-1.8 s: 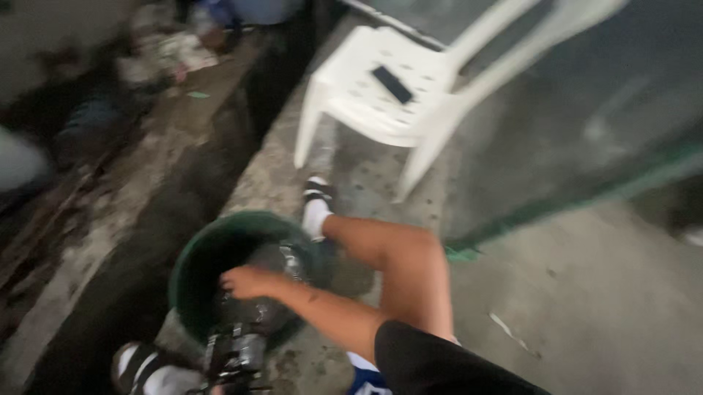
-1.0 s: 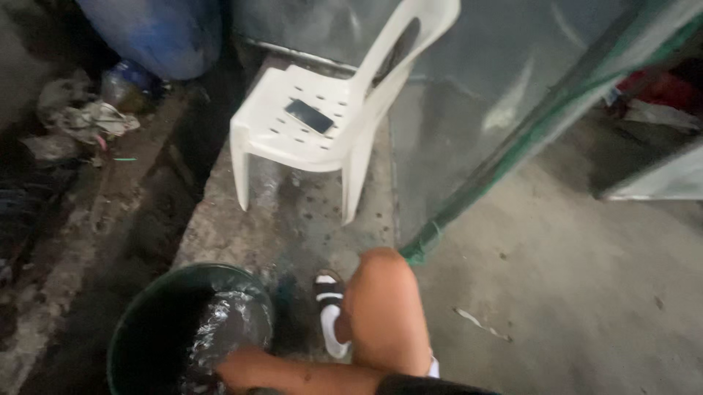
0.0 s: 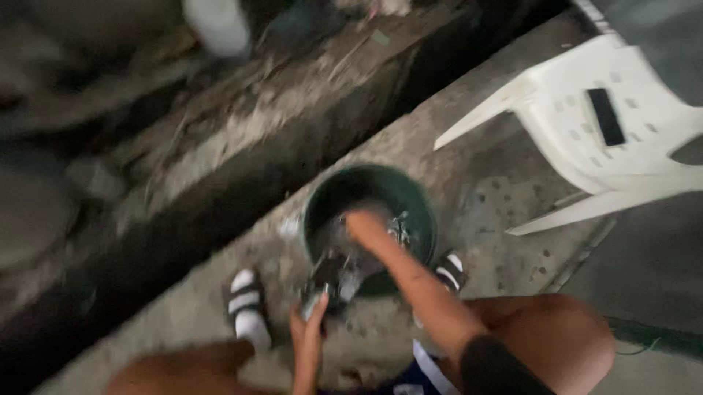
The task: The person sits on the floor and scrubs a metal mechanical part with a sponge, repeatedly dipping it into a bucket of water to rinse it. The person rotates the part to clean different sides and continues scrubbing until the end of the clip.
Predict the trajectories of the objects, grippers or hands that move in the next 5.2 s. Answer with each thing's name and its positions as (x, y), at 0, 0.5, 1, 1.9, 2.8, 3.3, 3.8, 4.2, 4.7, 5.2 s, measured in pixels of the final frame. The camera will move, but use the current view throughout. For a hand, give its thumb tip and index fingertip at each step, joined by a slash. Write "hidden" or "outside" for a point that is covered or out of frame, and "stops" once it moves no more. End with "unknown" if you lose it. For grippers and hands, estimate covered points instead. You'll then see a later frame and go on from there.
yellow and dark scouring sponge: hidden (359, 290) (355, 295) (361, 287) (364, 284) (363, 286) (359, 281) (350, 303) (353, 302) (360, 296)
right hand: (350, 230)/(347, 225) (384, 293)/(363, 278) (371, 309)/(344, 282) (378, 317)/(351, 289) (373, 315)/(351, 287) (375, 310)/(349, 283) (374, 311)/(346, 280) (375, 313)/(344, 284) (377, 316)/(346, 287) (383, 313)/(347, 286)

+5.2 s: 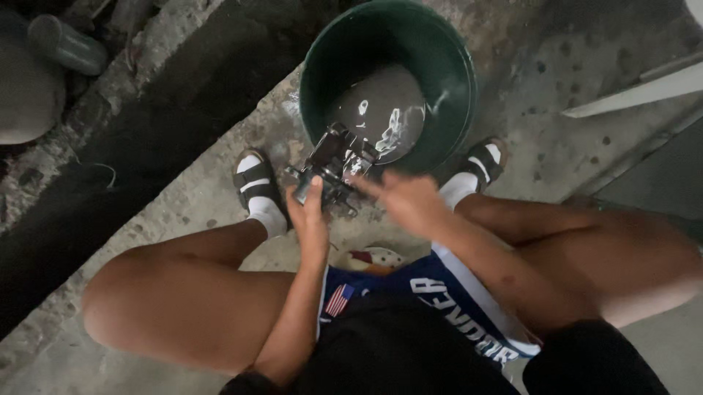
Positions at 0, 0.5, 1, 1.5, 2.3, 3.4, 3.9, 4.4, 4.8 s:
yellow and dark scouring sponge: (366, 182) (395, 166) (403, 161) (390, 165) (395, 153) (366, 177) (367, 180) (367, 181) (364, 175)
left hand: (314, 183)/(311, 185) (317, 178)/(312, 178) (317, 177)/(311, 178) (317, 175)/(313, 177) (317, 177)/(314, 173) (325, 177)/(312, 177) (324, 172)/(313, 172) stops
right hand: (392, 201)/(351, 171) (406, 160)/(389, 175) (425, 143)/(391, 150) (411, 168)/(393, 157) (389, 153)/(391, 142) (389, 196)/(352, 168) (391, 200)/(356, 170) stops

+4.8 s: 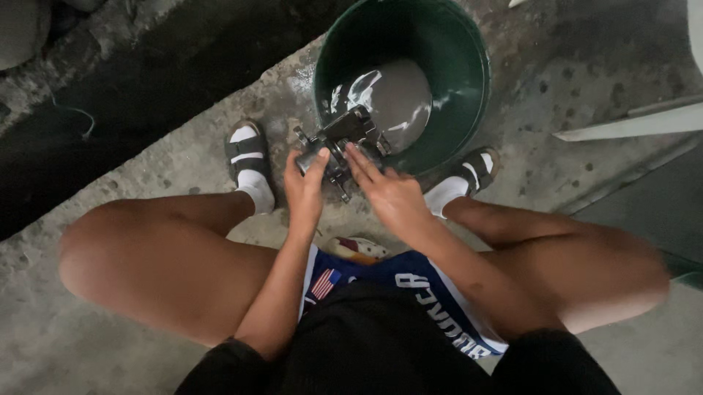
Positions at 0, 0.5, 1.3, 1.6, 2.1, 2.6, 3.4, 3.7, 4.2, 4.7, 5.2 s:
yellow and dark scouring sponge: (367, 160) (370, 165) (374, 173) (375, 172) (371, 153) (373, 169) (405, 155) (408, 156) (404, 151) (401, 144) (368, 170)
right hand: (386, 191)/(355, 157) (383, 201)/(356, 158) (386, 207)/(358, 157) (386, 207)/(359, 157) (389, 199)/(364, 145) (375, 199)/(366, 160) (415, 155)/(413, 150) (407, 158)/(408, 135) (410, 158)/(398, 141) (416, 145)/(410, 151) (383, 186)/(369, 160)

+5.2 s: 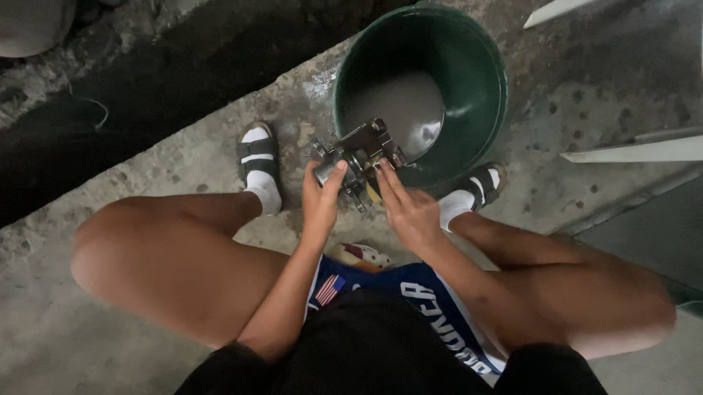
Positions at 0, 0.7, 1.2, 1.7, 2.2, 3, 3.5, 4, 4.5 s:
yellow and dark scouring sponge: (378, 181) (379, 182) (374, 172) (381, 188) (373, 178) (383, 195) (372, 179) (383, 182) (379, 183)
left hand: (340, 164)/(331, 160) (339, 169)/(326, 164) (335, 173)/(325, 170) (335, 173)/(329, 173) (332, 175)/(327, 173) (329, 177)/(322, 174) (326, 180)/(320, 177) (330, 178)/(322, 174) (331, 177)/(317, 173)
right hand: (392, 197)/(380, 171) (396, 201)/(377, 161) (394, 203)/(375, 161) (396, 198)/(373, 166) (399, 201)/(377, 164) (402, 206)/(375, 171) (393, 206)/(373, 169) (393, 214)/(375, 174) (394, 216)/(375, 174)

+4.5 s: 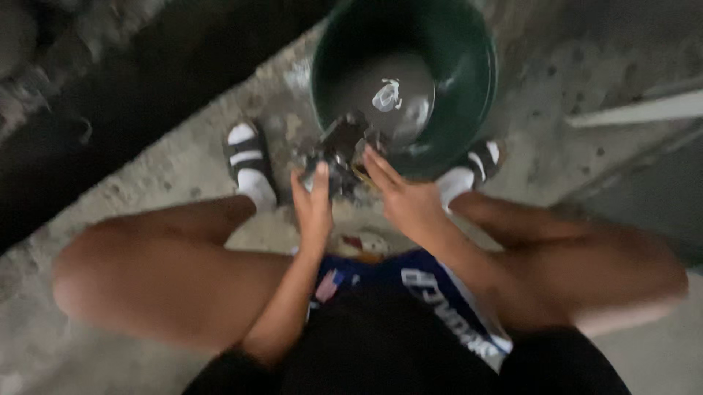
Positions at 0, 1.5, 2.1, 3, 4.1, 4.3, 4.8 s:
left hand: (319, 169)/(306, 165) (351, 175)/(309, 167) (343, 177)/(306, 167) (350, 175)/(300, 165) stops

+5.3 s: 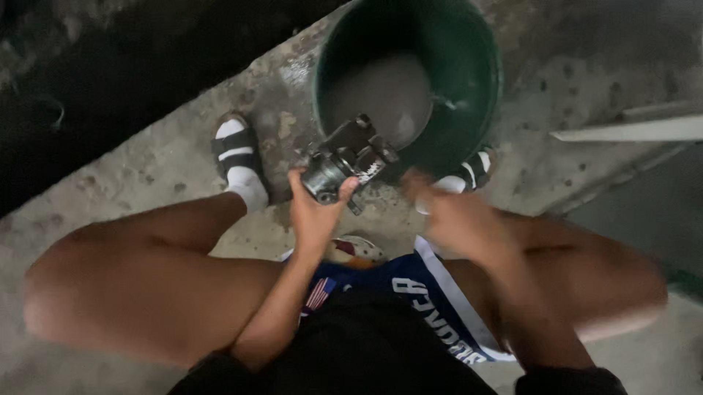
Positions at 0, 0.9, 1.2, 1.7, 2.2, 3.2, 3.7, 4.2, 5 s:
metal mechanical part: (345, 161) (358, 177) (350, 163) (347, 151) (348, 151) (341, 154) (338, 155) stops
yellow and dark scouring sponge: (415, 187) (374, 121) (405, 140) (389, 151) (379, 179) (365, 166) (370, 173) (363, 181) (361, 168)
left hand: (353, 181)/(309, 169) (370, 200)/(329, 189) (367, 182)/(324, 173) (362, 169)/(320, 159) (359, 169)/(320, 158) (349, 172)/(312, 162) (347, 172)/(309, 159) (339, 175)/(302, 158) (343, 176)/(304, 162)
right hand: (435, 206)/(409, 165) (371, 123)/(373, 126) (410, 143)/(406, 147) (406, 167)/(393, 146) (384, 189)/(367, 163) (380, 195)/(355, 162) (387, 188)/(363, 162) (382, 198)/(362, 161) (382, 193)/(360, 160)

